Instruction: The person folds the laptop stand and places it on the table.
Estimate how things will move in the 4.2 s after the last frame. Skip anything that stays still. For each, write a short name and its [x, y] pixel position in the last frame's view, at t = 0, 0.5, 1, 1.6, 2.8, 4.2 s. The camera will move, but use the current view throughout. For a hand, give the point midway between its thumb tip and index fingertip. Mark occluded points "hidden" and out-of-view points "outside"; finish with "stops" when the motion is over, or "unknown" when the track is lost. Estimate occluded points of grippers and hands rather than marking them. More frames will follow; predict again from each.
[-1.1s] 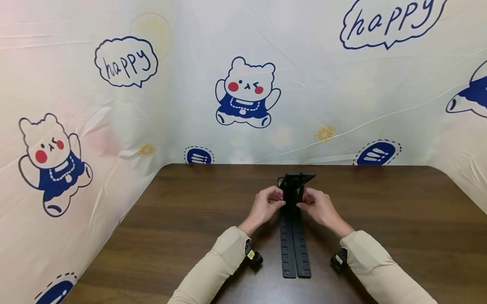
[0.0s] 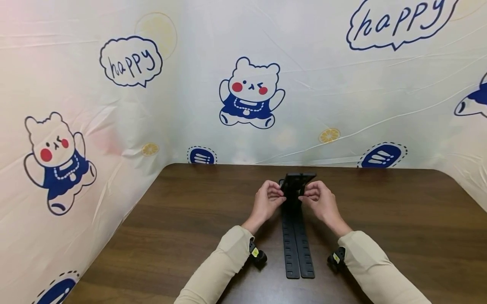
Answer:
left hand: [276, 194] [277, 191] [278, 190] [277, 190] [276, 206] [275, 210]
right hand: [297, 194] [295, 192] [295, 193] [296, 192] [297, 207] [297, 213]

